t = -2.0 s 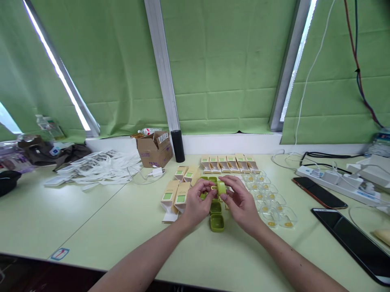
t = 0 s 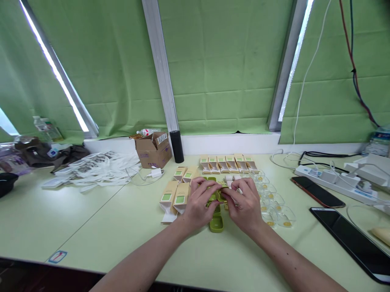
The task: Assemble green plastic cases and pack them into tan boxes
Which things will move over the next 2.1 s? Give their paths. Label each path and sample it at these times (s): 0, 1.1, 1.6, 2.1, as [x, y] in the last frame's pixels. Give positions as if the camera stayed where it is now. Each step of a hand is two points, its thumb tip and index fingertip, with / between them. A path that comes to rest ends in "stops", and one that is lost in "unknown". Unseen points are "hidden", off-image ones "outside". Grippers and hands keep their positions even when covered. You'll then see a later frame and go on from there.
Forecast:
left hand: [218, 197]/[223, 187] [217, 194]/[220, 185] [217, 194]/[219, 184] [213, 191]/[215, 181]

